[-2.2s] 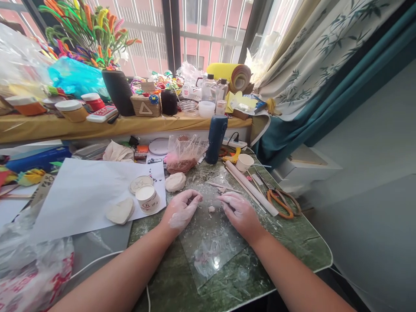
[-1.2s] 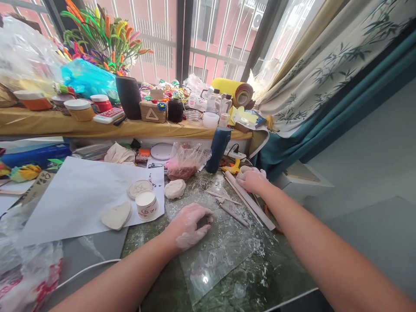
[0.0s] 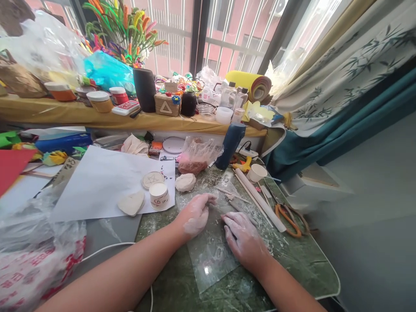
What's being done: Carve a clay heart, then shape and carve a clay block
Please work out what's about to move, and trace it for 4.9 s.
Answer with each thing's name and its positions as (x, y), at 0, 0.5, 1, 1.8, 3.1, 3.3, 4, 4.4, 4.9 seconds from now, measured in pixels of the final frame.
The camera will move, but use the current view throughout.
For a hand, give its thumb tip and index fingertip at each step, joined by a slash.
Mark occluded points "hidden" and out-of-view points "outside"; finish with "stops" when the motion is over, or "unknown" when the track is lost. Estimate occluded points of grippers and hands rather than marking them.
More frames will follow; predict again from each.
left hand: (205, 211)/(216, 201) (209, 209)/(215, 201) (211, 205)/(213, 195) (212, 206)/(214, 197) (200, 185)/(204, 188) (199, 184)/(203, 187) (194, 181)/(202, 187) (198, 181)/(203, 186) (199, 181)/(203, 187)
right hand: (226, 230)/(218, 219) (226, 226)/(219, 220) (218, 224)/(214, 227) (227, 223)/(223, 220) (207, 222)/(207, 227) (204, 216)/(204, 222) (206, 232)/(203, 236) (232, 227)/(228, 226) (227, 221)/(224, 225)

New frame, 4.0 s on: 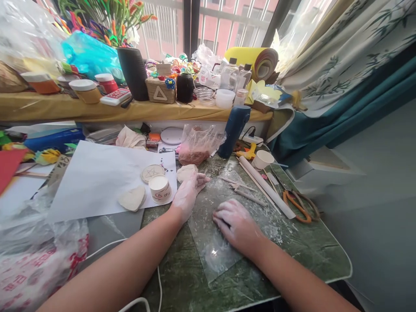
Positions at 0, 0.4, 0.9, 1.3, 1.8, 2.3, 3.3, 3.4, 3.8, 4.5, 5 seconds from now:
left hand: (195, 171)/(203, 177) (199, 171)/(205, 177) (200, 172)/(205, 177) (199, 172)/(205, 177) (199, 173)/(204, 177) (203, 174)/(205, 177) (202, 175)/(206, 178) (203, 175)/(206, 178) (206, 177)/(207, 178) stops
right hand: (210, 223)/(208, 227) (237, 216)/(233, 216) (231, 211)/(228, 214) (240, 221)/(234, 221) (240, 202)/(236, 203) (237, 197)/(235, 198) (228, 199)/(225, 198) (229, 198)/(226, 197) (221, 201)/(220, 203) (233, 202)/(229, 194) (236, 195)/(232, 195)

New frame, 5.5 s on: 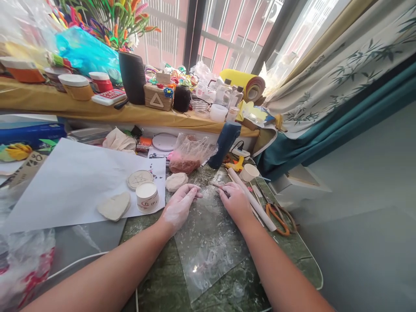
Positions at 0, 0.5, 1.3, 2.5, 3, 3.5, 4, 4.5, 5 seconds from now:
gray clay carving tool: (219, 186) (220, 184) (234, 209) stops
left hand: (199, 188)/(200, 191) (198, 189)/(199, 192) (200, 192)/(202, 190) (202, 203)/(205, 191) (204, 203)/(204, 192) (191, 183)/(191, 182) (205, 196)/(204, 194) (196, 208)/(205, 201) (194, 195)/(198, 188)
right hand: (218, 191)/(217, 192) (220, 188)/(219, 189) (202, 211)/(188, 211) (221, 196)/(217, 213) (222, 195)/(205, 195) (212, 199)/(198, 205) (212, 201)/(203, 202) (230, 196)/(225, 199) (216, 201)/(218, 196)

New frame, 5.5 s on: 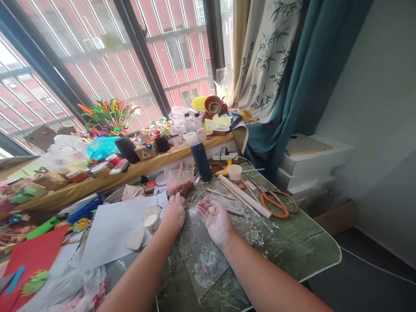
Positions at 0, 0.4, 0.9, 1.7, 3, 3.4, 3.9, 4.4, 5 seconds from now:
large white clay lump: (176, 198) (177, 200) (160, 180) (203, 217) (202, 217) (204, 216) (207, 215) (210, 214) (194, 220)
left hand: (183, 206)/(180, 194) (182, 207)/(181, 199) (169, 182)/(157, 171) (202, 206)/(201, 191) unknown
right hand: (212, 202)/(208, 200) (211, 200)/(208, 201) (215, 200)/(211, 198) (201, 203)/(198, 210) (208, 199)/(194, 208) (208, 199)/(198, 204) (206, 204)/(200, 209) (213, 196)/(194, 207) (205, 201)/(189, 211)

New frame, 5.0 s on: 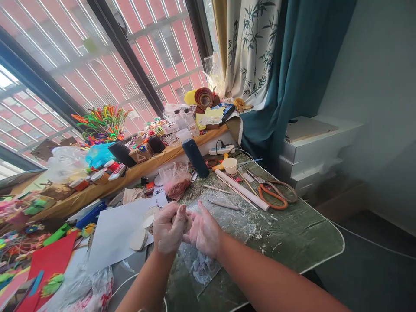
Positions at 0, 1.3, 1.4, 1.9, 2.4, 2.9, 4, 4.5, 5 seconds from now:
large white clay lump: (184, 222) (172, 213) (176, 214) (176, 216) (181, 226) (184, 223) (174, 224) stops
left hand: (187, 210)/(186, 226) (175, 211)/(173, 203) (170, 208)/(176, 205) (169, 210)/(175, 206) (174, 217)/(183, 210) (178, 217)/(186, 210) (179, 226)/(174, 215) (175, 217)/(174, 213) (181, 227)/(175, 215)
right hand: (198, 200)/(182, 211) (209, 208)/(207, 200) (218, 207)/(215, 201) (211, 209)/(213, 210) (184, 219)/(185, 219) (190, 219)/(189, 219) (192, 213)/(186, 212) (192, 215)/(187, 212) (191, 212)/(183, 216)

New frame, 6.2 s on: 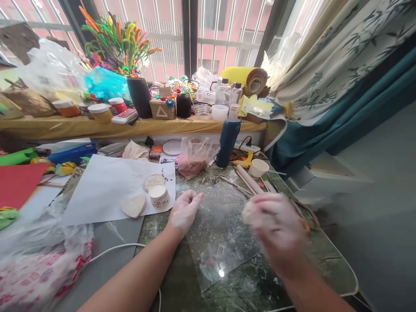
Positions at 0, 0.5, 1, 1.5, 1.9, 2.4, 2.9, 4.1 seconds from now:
large white clay lump: hidden (232, 220) (232, 201) (229, 203) (226, 201) (217, 214) (210, 193) (195, 190)
left hand: (204, 193)/(196, 206) (228, 258)/(227, 238) (226, 285)/(223, 268) (226, 288)/(224, 267) (226, 287)/(223, 269) (225, 282)/(225, 260) (221, 272)/(228, 255) (220, 270)/(224, 251)

